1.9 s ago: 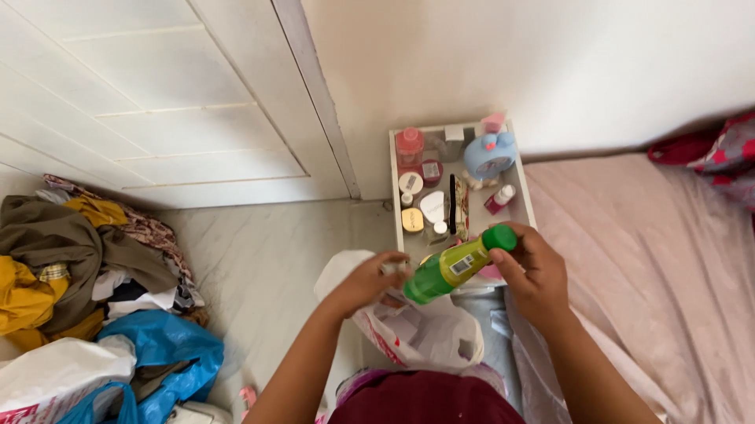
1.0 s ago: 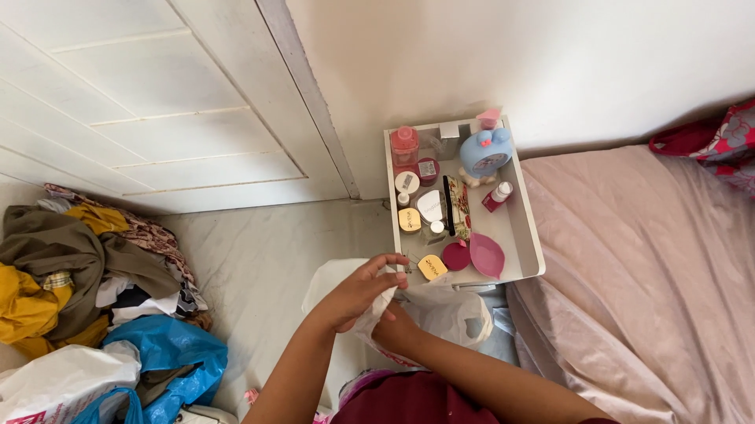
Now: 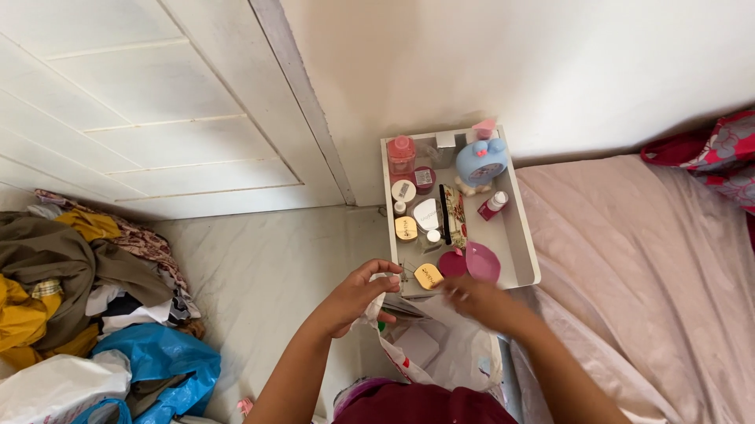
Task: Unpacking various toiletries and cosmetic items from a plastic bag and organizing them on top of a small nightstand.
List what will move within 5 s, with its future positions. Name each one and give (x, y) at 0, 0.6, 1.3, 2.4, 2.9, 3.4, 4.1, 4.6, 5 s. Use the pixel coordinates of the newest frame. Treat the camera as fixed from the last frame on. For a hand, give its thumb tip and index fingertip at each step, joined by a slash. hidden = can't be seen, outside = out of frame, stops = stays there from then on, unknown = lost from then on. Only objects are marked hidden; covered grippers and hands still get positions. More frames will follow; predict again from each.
white plastic bag with red print: (439, 344) (446, 341) (447, 341) (448, 342) (439, 343) (453, 341) (457, 351) (451, 359) (451, 350)
floral zipper pouch: (453, 216) (453, 209) (519, 215) (518, 236) stops
gold square jar lid: (428, 276) (428, 276) (428, 276) (428, 276) (425, 273) (449, 251) (467, 255) (428, 280) (418, 276)
left hand: (395, 281)/(401, 273) (402, 286)/(407, 280) (404, 287)/(408, 282) (404, 289)/(408, 281) (405, 289)/(407, 274) (421, 270)/(417, 255) (448, 293)/(437, 253) (438, 303)/(426, 266) (429, 296)/(415, 259)
right hand: (450, 302)/(442, 287) (447, 246)/(462, 213) (532, 243)/(537, 227) (510, 264)/(535, 236) (427, 293)/(428, 258) (446, 263)/(451, 240) (487, 257)/(457, 242) (449, 278)/(429, 273) (443, 290)/(440, 259)

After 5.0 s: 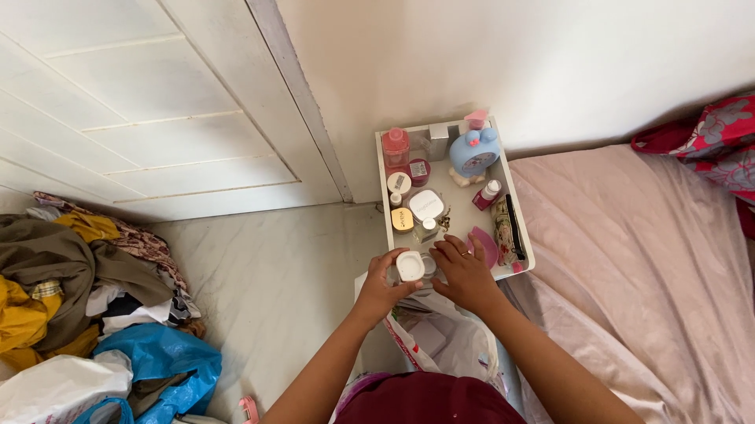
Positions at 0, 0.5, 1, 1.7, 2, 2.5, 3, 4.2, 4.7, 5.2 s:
white plastic bag with red print: (444, 338) (441, 336) (436, 335) (435, 340) (434, 340) (433, 337) (433, 338) (431, 341) (434, 353) (429, 346)
small clear cream jar: (429, 265) (431, 266) (446, 257) (461, 242) (459, 241) (459, 244) (450, 249) (427, 276) (417, 321) (433, 303)
left hand: (421, 286)/(407, 250) (423, 284)/(409, 249) (420, 279)/(407, 246) (415, 275)/(403, 241) (414, 268)/(411, 253) (409, 263)/(410, 257) (415, 280)/(401, 245) (409, 294)/(408, 244) (399, 272)/(406, 252) (398, 273)/(404, 255)
right hand: (435, 282)/(432, 251) (426, 282)/(432, 252) (438, 277)/(448, 244) (452, 259)/(473, 226) (461, 248)/(463, 234) (476, 232)/(452, 247) (442, 267)/(454, 232) (431, 296)/(424, 265) (422, 342)/(413, 306) (434, 324)/(432, 286)

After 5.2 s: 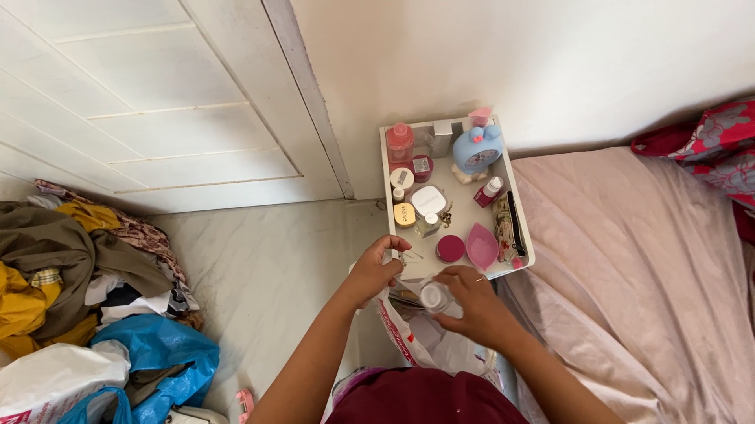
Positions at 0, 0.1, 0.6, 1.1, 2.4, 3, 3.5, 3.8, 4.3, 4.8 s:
green plastic bottle: hidden hidden hidden (391, 310) hidden (364, 296) (358, 286) (358, 292) (354, 275) (357, 261)
white plastic bag with red print: (431, 339) (427, 339) (436, 330) (437, 327) (385, 308) (386, 306) (385, 301) (374, 301) (364, 297) (364, 290)
left hand: (401, 266)/(407, 250) (401, 266)/(408, 250) (401, 267)/(407, 254) (388, 278)/(396, 263) (359, 264)/(361, 253) (336, 278)/(347, 261) (364, 310)/(364, 296) (352, 321)/(355, 318) (324, 304)/(323, 308) (341, 307)/(342, 309)
right hand: (436, 318)/(435, 280) (428, 323)/(426, 286) (464, 313)/(474, 298) (482, 337)/(484, 307) (418, 324)/(414, 321) (426, 332)/(427, 301) (426, 317)/(429, 307) (419, 313)/(418, 307) (412, 323)/(402, 306) (403, 324)/(399, 309)

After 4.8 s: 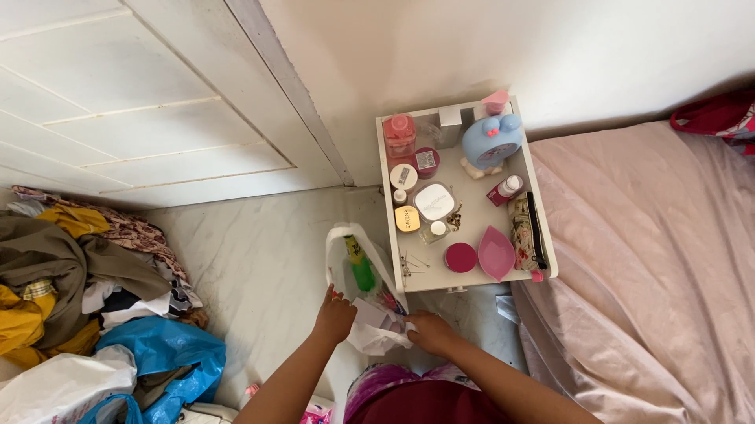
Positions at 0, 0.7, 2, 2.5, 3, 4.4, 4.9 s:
green plastic bottle: (360, 266) (361, 287) (358, 284) (365, 269) (360, 267) (382, 263) (382, 263)
white plastic bag with red print: (368, 298) (363, 305) (368, 307) (369, 300) (368, 299) (379, 286) (379, 281)
left hand: (344, 315)/(345, 316) (345, 276)/(331, 263) (328, 299)/(324, 276) (328, 303)/(332, 266) (334, 302)/(336, 268) (389, 317)/(387, 307) (420, 316)/(400, 281)
right hand: (410, 336)/(405, 319) (414, 355)/(409, 354) (417, 340)/(407, 305) (412, 350)/(412, 311) (411, 338)/(407, 303) (420, 326)/(416, 318) (491, 311)/(489, 299)

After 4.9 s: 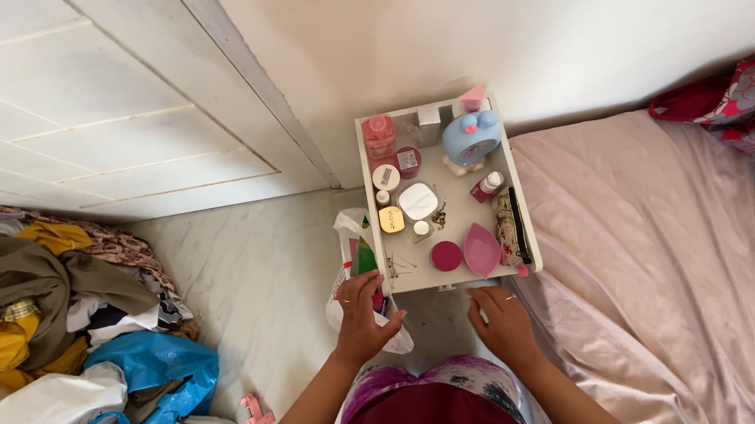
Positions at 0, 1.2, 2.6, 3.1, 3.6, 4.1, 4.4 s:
left hand: (403, 313)/(381, 278) (386, 276)/(392, 264) unknown
right hand: (472, 304)/(470, 292) (500, 255)/(513, 226) unknown

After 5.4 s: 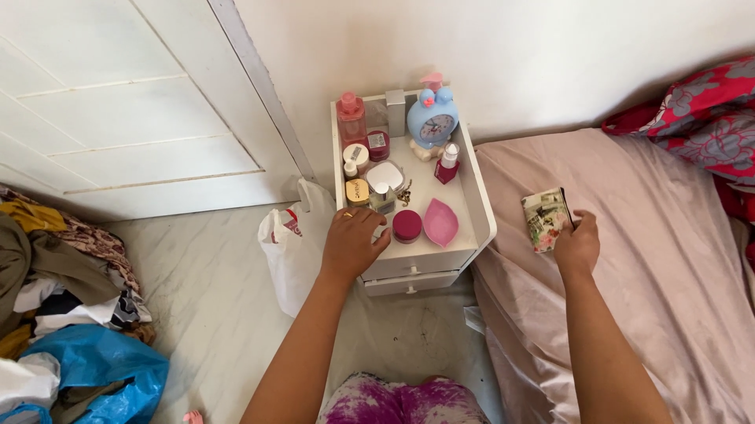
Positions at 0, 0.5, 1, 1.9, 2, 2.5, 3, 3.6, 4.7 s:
pink leaf-shaped bowl: (440, 223) (440, 223) (431, 219) (437, 199) (445, 188) (452, 197) (428, 216) (539, 198) (549, 199)
round jar with magenta lid: (407, 225) (407, 225) (407, 225) (407, 226) (407, 225) (410, 228) (410, 228) (508, 190) hidden
left hand: (388, 230)/(381, 225) (386, 231)/(380, 227) (393, 239)/(382, 216) (417, 241)/(398, 210) (418, 240)/(393, 209) (425, 242)/(400, 212) (427, 244)/(413, 209) (425, 247)/(410, 215) (425, 248)/(410, 223)
right hand: (567, 221)/(577, 211) (534, 192)/(543, 173) (427, 245)/(436, 191) (428, 228)/(452, 174) (433, 217)/(465, 151) (449, 211)/(451, 177) (414, 242)/(418, 189) (504, 209)/(544, 169) (533, 214)/(561, 190)

